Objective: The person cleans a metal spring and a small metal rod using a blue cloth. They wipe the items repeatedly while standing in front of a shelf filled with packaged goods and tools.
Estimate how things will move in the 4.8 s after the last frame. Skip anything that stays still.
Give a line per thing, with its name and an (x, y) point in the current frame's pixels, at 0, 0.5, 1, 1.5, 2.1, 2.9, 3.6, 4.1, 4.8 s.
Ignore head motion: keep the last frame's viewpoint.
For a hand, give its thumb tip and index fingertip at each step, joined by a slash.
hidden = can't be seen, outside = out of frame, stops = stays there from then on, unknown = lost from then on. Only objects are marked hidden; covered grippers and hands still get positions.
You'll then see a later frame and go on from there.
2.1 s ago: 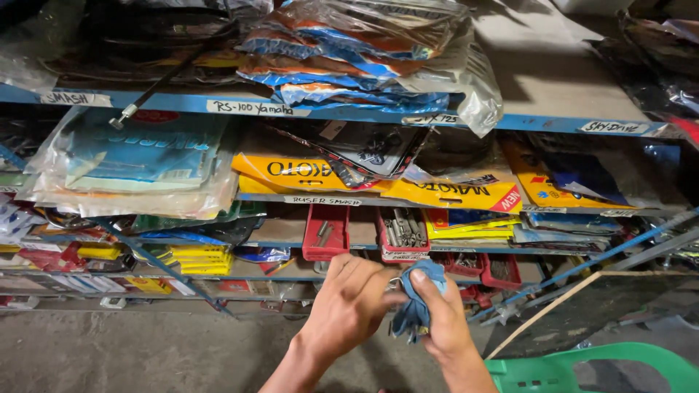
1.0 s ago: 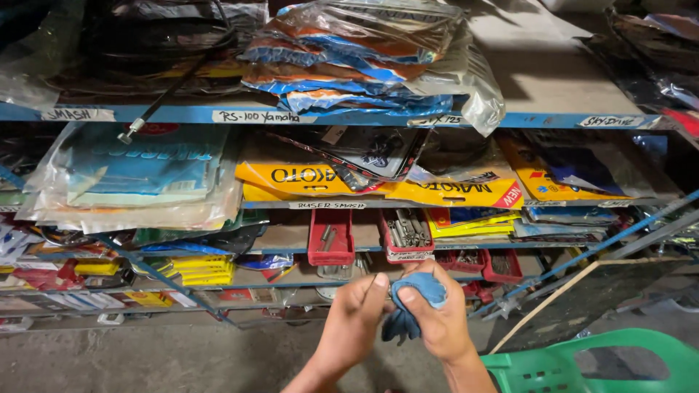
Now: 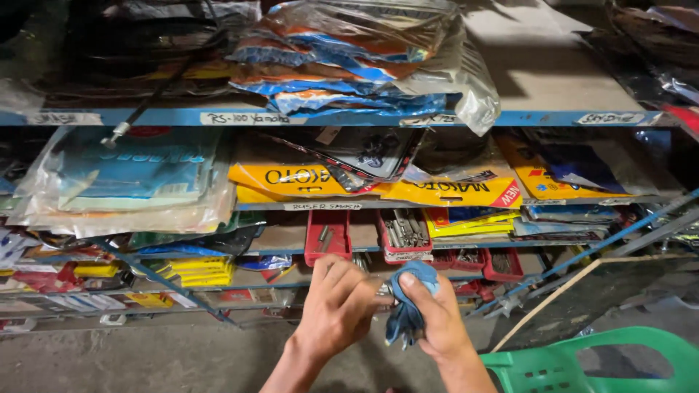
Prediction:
blue cloth: (410, 298) (407, 293) (410, 296) (406, 299) (410, 293) (419, 305) (399, 297) (400, 315) (400, 321)
silver coil spring: (387, 290) (379, 288) (381, 288) (382, 288) (384, 285) (388, 272) (392, 276) (391, 278) (397, 280)
left hand: (388, 297)/(384, 291) (391, 296)/(380, 282) (378, 278)/(385, 306) (379, 289)/(378, 283) (388, 301)/(383, 286) (360, 279)/(379, 304) (374, 294)/(372, 309) (376, 295)/(377, 306) (385, 301)/(378, 316)
right hand: (408, 280)/(403, 289) (407, 275)/(401, 284) (406, 282)/(404, 285) (403, 282)/(396, 286) (411, 277)/(404, 274) (427, 289)/(419, 259) (413, 281)/(416, 252) (419, 292)/(393, 267) (411, 286)/(396, 271)

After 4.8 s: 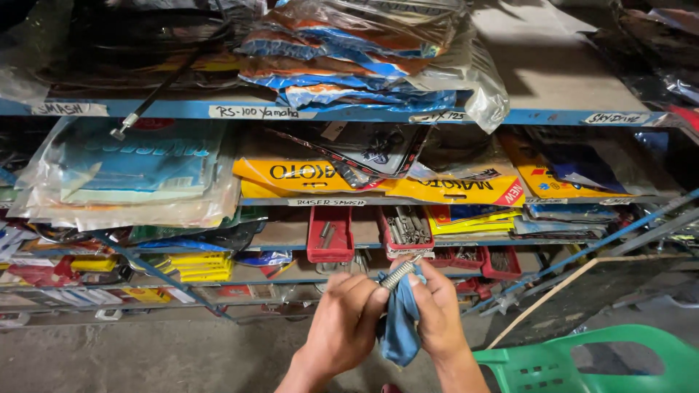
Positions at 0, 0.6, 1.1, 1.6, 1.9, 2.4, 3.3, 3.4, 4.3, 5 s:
blue cloth: (400, 316) (398, 309) (401, 313) (396, 317) (399, 316) (408, 307) (401, 317) (402, 317) (436, 284) (417, 288)
silver coil spring: (398, 274) (400, 267) (406, 272) (415, 281) (415, 276) (415, 269) (420, 279) (421, 279) (401, 268) (401, 279)
left hand: (385, 294)/(379, 310) (391, 292)/(381, 301) (389, 302)/(390, 290) (391, 293)/(390, 305) (392, 293)/(391, 299) (398, 291)/(400, 279) (391, 290)/(394, 306) (394, 294)/(397, 305) (381, 277)/(381, 281) (391, 279)/(381, 300)
right hand: (411, 280)/(395, 266) (406, 277)/(393, 268) (406, 284)/(395, 272) (410, 299)/(403, 276) (413, 294)/(407, 271) (412, 286)/(410, 262) (413, 302)/(407, 275) (413, 300)/(409, 275) (443, 280)/(455, 255) (403, 295)/(404, 274)

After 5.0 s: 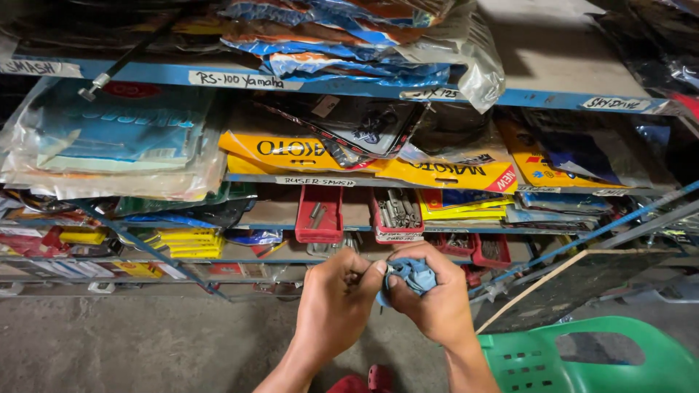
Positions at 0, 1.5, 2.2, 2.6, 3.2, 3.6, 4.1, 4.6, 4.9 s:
blue cloth: (406, 279) (409, 274) (405, 287) (399, 280) (392, 288) (356, 259) (342, 246) (412, 244) (429, 237)
silver coil spring: (390, 270) (392, 263) (394, 266) (382, 269) (370, 263) (327, 241) (329, 231) (330, 224) (330, 224)
left hand: (380, 270)/(368, 290) (383, 261)/(375, 280) (388, 271)/(392, 261) (377, 263)/(368, 265) (352, 268)/(350, 268) (322, 259)/(319, 255) (332, 230)/(325, 232) (397, 233)/(394, 225) (403, 226)/(400, 222)
right hand: (391, 285)/(393, 265) (394, 281)/(399, 260) (402, 281)/(406, 272) (389, 281)/(395, 275) (394, 278)/(386, 270) (363, 243)/(366, 233) (336, 229)/(333, 227) (412, 229)/(420, 227) (420, 231)/(438, 226)

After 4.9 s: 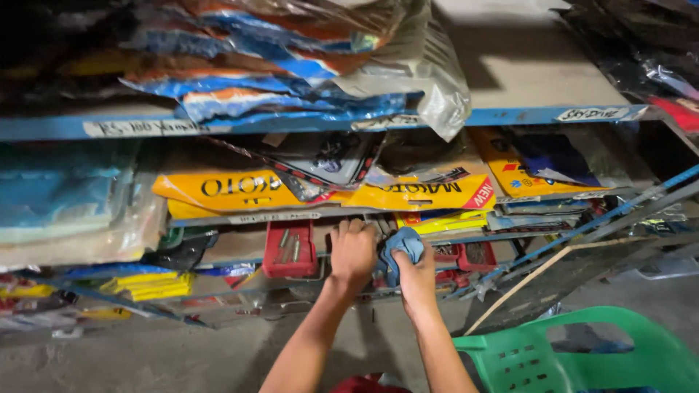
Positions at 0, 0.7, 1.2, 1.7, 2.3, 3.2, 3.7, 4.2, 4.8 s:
blue cloth: (401, 252) (352, 265) (358, 292) (368, 314) (350, 292) (361, 306) (358, 307) (368, 298) (378, 304)
metal spring with long rod end: hidden (335, 240) (341, 288) (357, 296) (330, 295) (344, 323) (331, 309) (336, 303) (340, 308)
left hand: (374, 240)/(371, 236) (314, 258)/(316, 257) (329, 323)/(335, 304) (334, 312)/(340, 321) (327, 315)/(327, 322) (339, 332)/(349, 335) (330, 329)/(326, 344) (334, 331)/(338, 349) (353, 342)/(351, 347)
right hand: (391, 247)/(410, 239) (373, 256)/(360, 251) (356, 283)/(346, 287) (374, 300)/(360, 286) (359, 297)/(352, 260) (368, 301)/(359, 299) (371, 293)/(350, 292) (383, 286)/(362, 295) (401, 277)/(370, 286)

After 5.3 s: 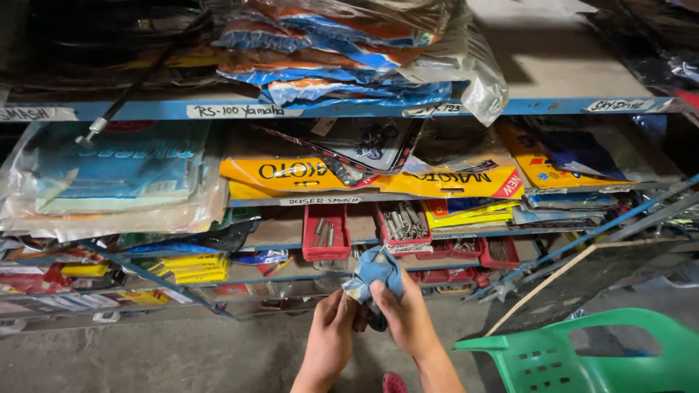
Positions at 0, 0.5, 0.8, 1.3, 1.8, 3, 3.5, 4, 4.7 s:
blue cloth: (376, 281) (402, 275) (400, 273) (399, 281) (399, 298) (403, 290) (418, 286) (420, 296) (402, 307)
metal spring with long rod end: (356, 288) (368, 266) (369, 279) (365, 290) (355, 289) (358, 286) (382, 284) (392, 292) (372, 298)
left hand: (351, 292)/(364, 311) (356, 295)/(357, 294) (373, 305)/(370, 291) (365, 304)/(362, 283) (337, 290)/(344, 279) (355, 301)/(355, 285) (381, 302)/(377, 289) (393, 311)/(388, 301) (374, 315)/(369, 304)
right hand: (375, 286)/(363, 270) (407, 266)/(395, 253) (397, 267)/(391, 264) (400, 266)/(392, 280) (390, 287)/(384, 288) (422, 266)/(402, 245) (449, 263)/(425, 251) (429, 274)/(418, 266) (406, 283)/(399, 274)

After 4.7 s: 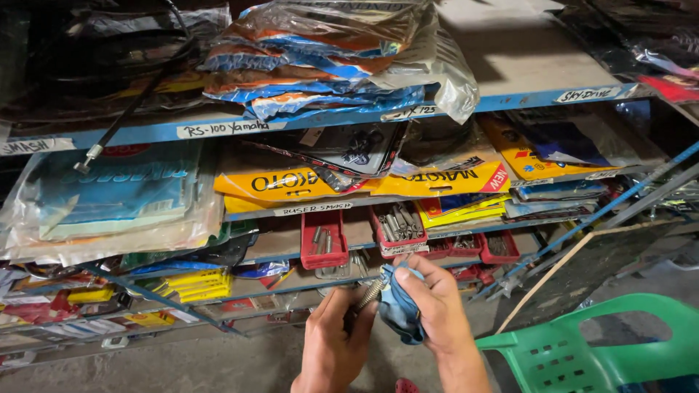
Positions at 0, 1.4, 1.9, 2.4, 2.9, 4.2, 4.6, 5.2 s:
blue cloth: (400, 300) (430, 289) (434, 276) (422, 281) (436, 282) (395, 277) (399, 273) (396, 278)
metal spring with long rod end: (370, 293) (371, 279) (400, 277) (396, 276) (376, 280) (374, 259) stops
left hand: (372, 309)/(367, 298) (364, 293)/(362, 286) (408, 284)/(405, 278) (398, 290)/(399, 276) (371, 293)/(370, 281) (369, 270)/(369, 265) (370, 266)/(361, 257) (372, 270)/(366, 257)
right hand: (401, 276)/(395, 269) (429, 268)/(422, 260) (454, 249)/(442, 243) (434, 255)/(429, 247) (440, 262)/(435, 250) (399, 256)/(392, 248) (401, 258)/(403, 247) (389, 259)/(383, 247)

